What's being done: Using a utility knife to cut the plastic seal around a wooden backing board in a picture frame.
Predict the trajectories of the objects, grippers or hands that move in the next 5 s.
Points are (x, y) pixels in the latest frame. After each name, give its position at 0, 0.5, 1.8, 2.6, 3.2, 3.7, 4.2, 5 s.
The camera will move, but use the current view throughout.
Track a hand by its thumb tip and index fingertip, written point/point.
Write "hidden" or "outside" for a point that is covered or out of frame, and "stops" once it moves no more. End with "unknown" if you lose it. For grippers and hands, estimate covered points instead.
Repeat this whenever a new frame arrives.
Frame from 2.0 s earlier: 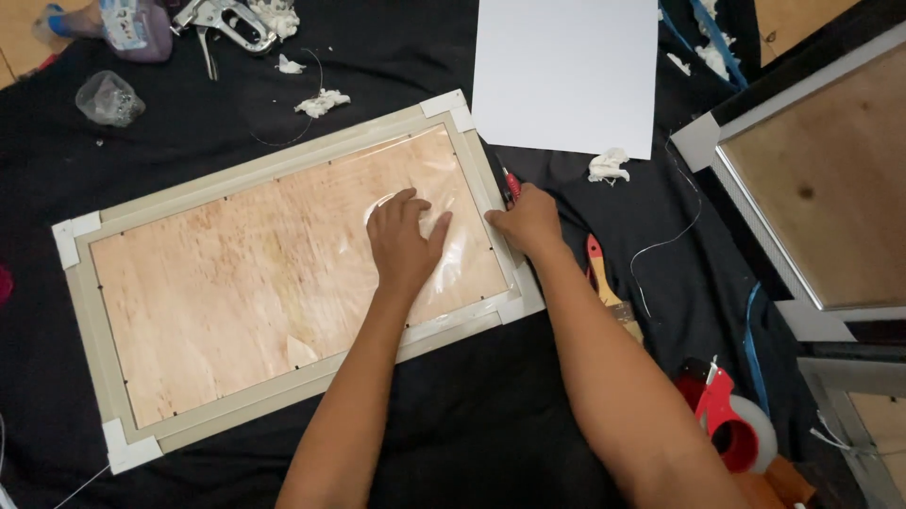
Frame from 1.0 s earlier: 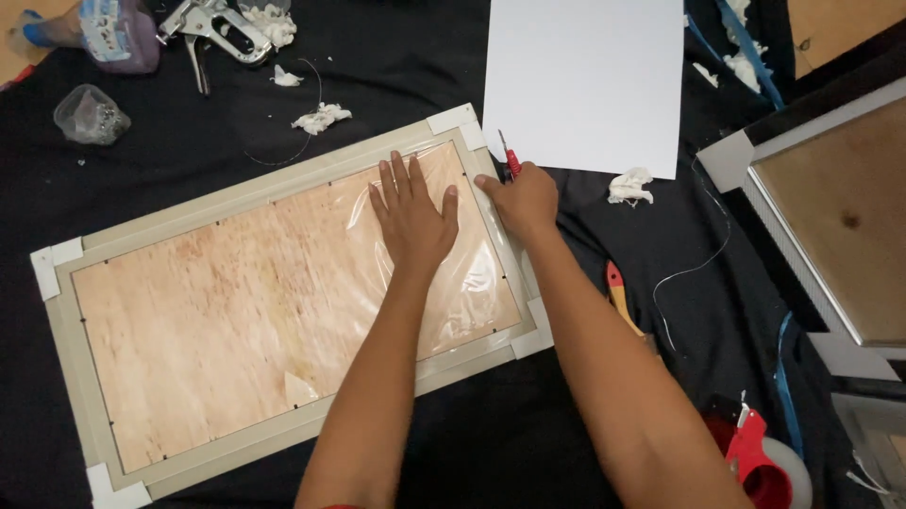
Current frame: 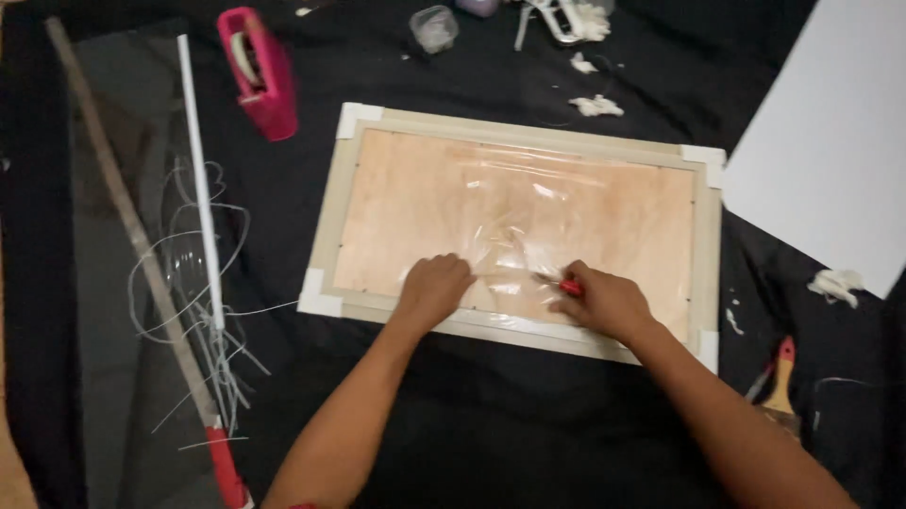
red utility knife: (569, 287) (613, 254) (453, 176) (424, 114) (452, 249) (420, 232) (381, 182) (395, 169)
clear plastic sheet: (517, 233) (496, 246) (517, 94) (507, 98) stops
left hand: (474, 281)/(463, 278) (434, 255)/(429, 259) (381, 194)/(343, 173) (357, 207)/(314, 193) (376, 194)/(328, 193) (359, 198)/(319, 151) stops
right hand: (559, 306)/(570, 282) (597, 253)/(611, 245) (437, 186)/(449, 165) (423, 68)/(429, 79) (442, 249)/(461, 234) (413, 236)/(424, 223) (384, 170)/(390, 164) (378, 160)/(396, 159)

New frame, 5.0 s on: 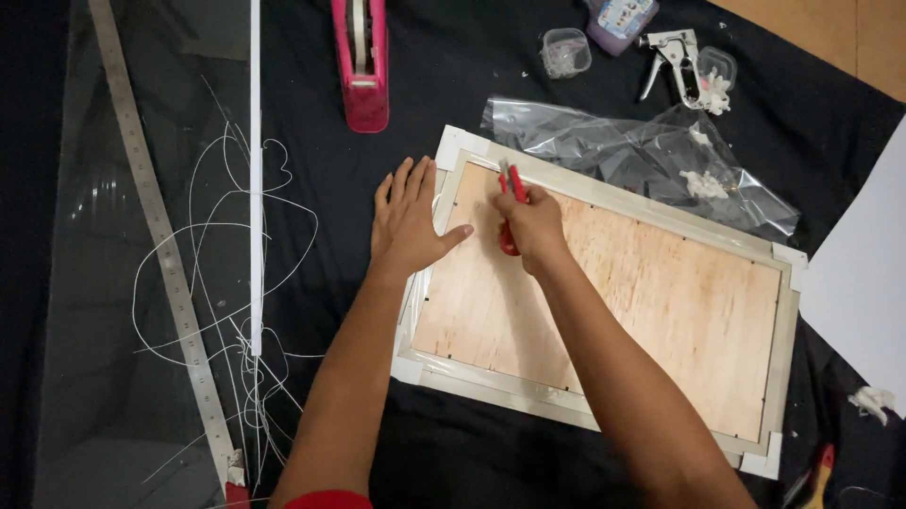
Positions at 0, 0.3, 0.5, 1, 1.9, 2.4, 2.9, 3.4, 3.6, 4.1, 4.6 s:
red utility knife: (511, 206) (513, 171) (516, 167) (521, 162) (482, 202) (505, 228) (551, 314) (548, 311) (544, 307) (455, 313) (451, 299)
left hand: (469, 227)/(431, 164) (471, 226)/(430, 163) (470, 226)/(431, 164) (471, 225)/(430, 164) (469, 229)/(426, 162) (465, 226)/(426, 162) (445, 200)/(413, 171) (440, 195)/(413, 176) (433, 240)/(377, 200) (429, 325)/(384, 263) (434, 329)/(396, 266)
right hand: (499, 194)/(510, 193) (503, 181)/(517, 169) (502, 176)/(522, 170) (500, 172)/(523, 165) (476, 217)/(472, 203) (482, 231)/(494, 219) (545, 323)/(561, 298) (544, 320)/(559, 296) (537, 318)/(549, 287) (457, 327)/(457, 303) (449, 316)/(448, 300)

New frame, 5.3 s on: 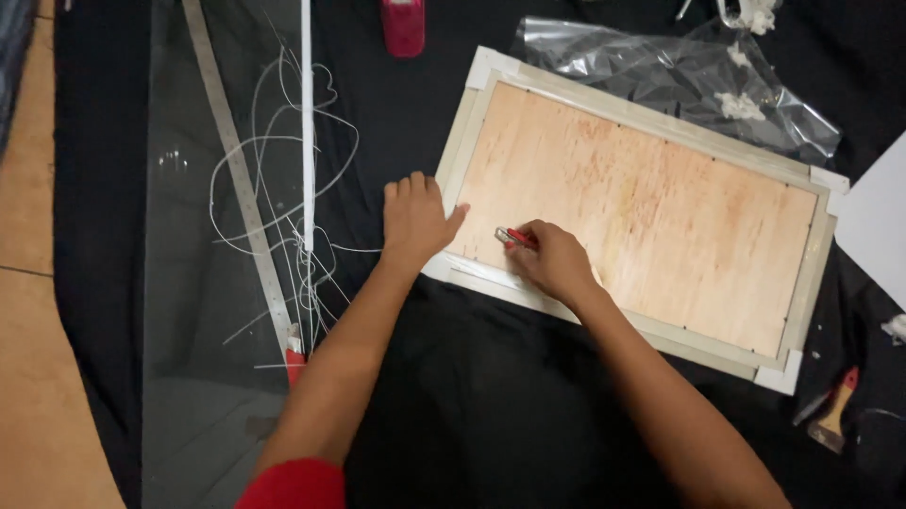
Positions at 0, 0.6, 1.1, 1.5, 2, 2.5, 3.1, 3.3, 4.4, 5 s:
red utility knife: (521, 239) (507, 247) (496, 243) (514, 235) (639, 273) (636, 284) (628, 284) (634, 285) (720, 320) (719, 322)
left hand: (469, 208)/(430, 182) (461, 220)/(435, 166) (470, 292)/(474, 242) (469, 287)/(472, 248) (467, 291)/(472, 253) (559, 314)/(567, 258) (595, 328)/(606, 281) (594, 329)/(609, 283) (688, 368)/(704, 310) (728, 370)/(708, 325)
right hand: (516, 254)/(520, 237) (513, 259)/(506, 240) (501, 251)/(491, 238) (503, 249)/(486, 240) (629, 279)/(638, 275) (629, 289)/(637, 280) (617, 291)/(614, 282) (618, 292)/(619, 283) (715, 326)/(714, 319) (708, 330)/(704, 318)

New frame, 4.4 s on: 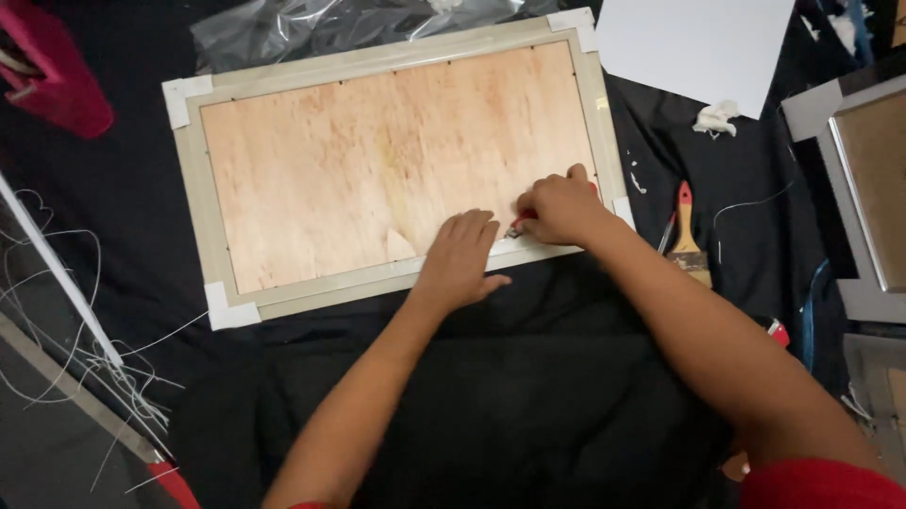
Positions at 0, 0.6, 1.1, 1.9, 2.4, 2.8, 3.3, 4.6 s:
red utility knife: (529, 219) (529, 221) (529, 216) (547, 190) (608, 202) (600, 205) (599, 214) (628, 133)
left hand: (508, 284)/(496, 221) (537, 271)/(503, 235) (533, 274)/(501, 237) (524, 271)/(500, 239) (564, 270)/(539, 212) (597, 258)/(571, 206) (598, 259)/(577, 218) (505, 243)/(476, 186)
right hand: (525, 228)/(526, 220) (520, 235)/(517, 223) (520, 234)/(515, 224) (545, 201)/(544, 190) (605, 215)/(604, 205) (597, 217)/(596, 209) (595, 222)/(596, 208) (667, 112)/(640, 112)

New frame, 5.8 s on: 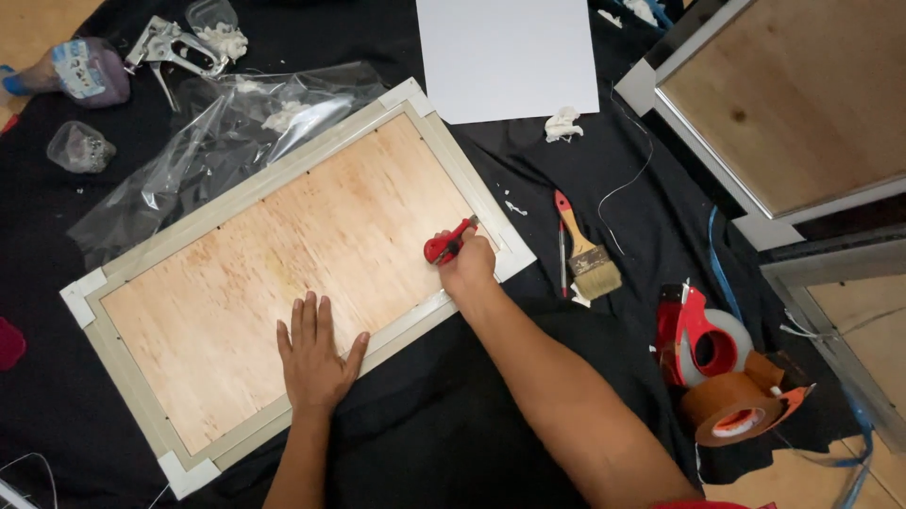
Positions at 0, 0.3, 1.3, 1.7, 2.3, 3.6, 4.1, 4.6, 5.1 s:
red utility knife: (450, 242) (480, 174) (480, 203) (481, 198) (427, 165) (439, 103) (427, 108) (417, 107) (447, 85)
left hand: (367, 334)/(326, 299) (371, 329)/(331, 294) (369, 327)/(330, 298) (368, 326)/(330, 296) (366, 322)/(322, 292) (383, 304)/(329, 288) (376, 295)/(326, 279) (371, 295)/(322, 280) (342, 290)/(291, 260)
right hand: (478, 226)/(461, 227) (453, 168)/(463, 183) (480, 217)/(505, 209) (480, 210)/(504, 204) (432, 146)/(430, 158) (431, 112)/(458, 105) (428, 120)/(446, 104) (427, 122)/(436, 105) (438, 98)/(458, 67)

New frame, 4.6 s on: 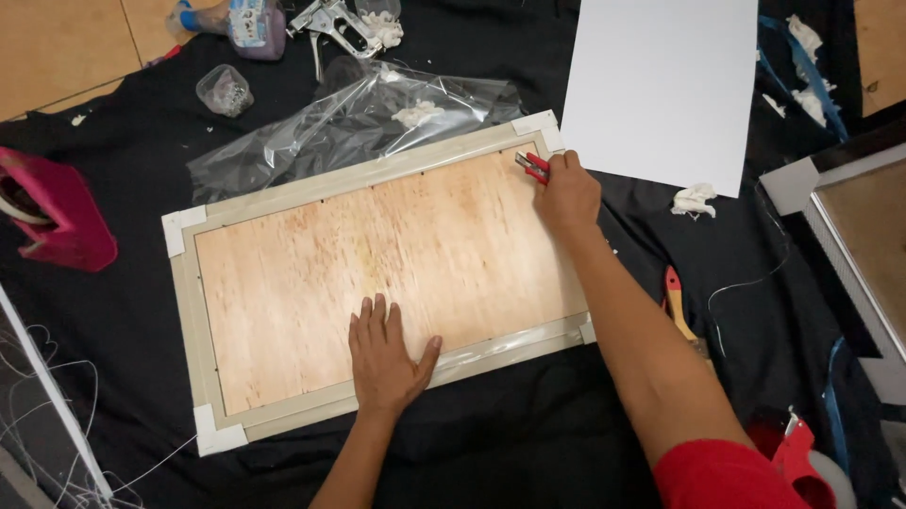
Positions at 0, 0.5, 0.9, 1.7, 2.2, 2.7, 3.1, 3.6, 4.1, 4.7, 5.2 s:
red utility knife: (534, 167) (572, 155) (557, 171) (546, 168) (538, 141) (545, 129) (539, 129) (472, 192) (470, 189) (462, 158) (464, 152)
left hand: (441, 337)/(397, 306) (416, 324)/(377, 279) (424, 332)/(379, 270) (423, 331)/(380, 266) (426, 332)/(383, 266) (427, 331)/(382, 265) (427, 331)/(383, 264) (426, 327)/(379, 264) (423, 327)/(380, 263) (425, 327)/(379, 262) (419, 323)/(376, 261)
right hand: (539, 183)/(553, 170) (560, 165)/(588, 142) (556, 185)/(564, 166) (541, 162)/(541, 168) (529, 157)/(543, 142) (530, 145)/(553, 136) (523, 145)/(548, 129) (464, 206)/(476, 188) (465, 179)/(465, 180) (458, 173)/(463, 155) (459, 167)/(469, 159)

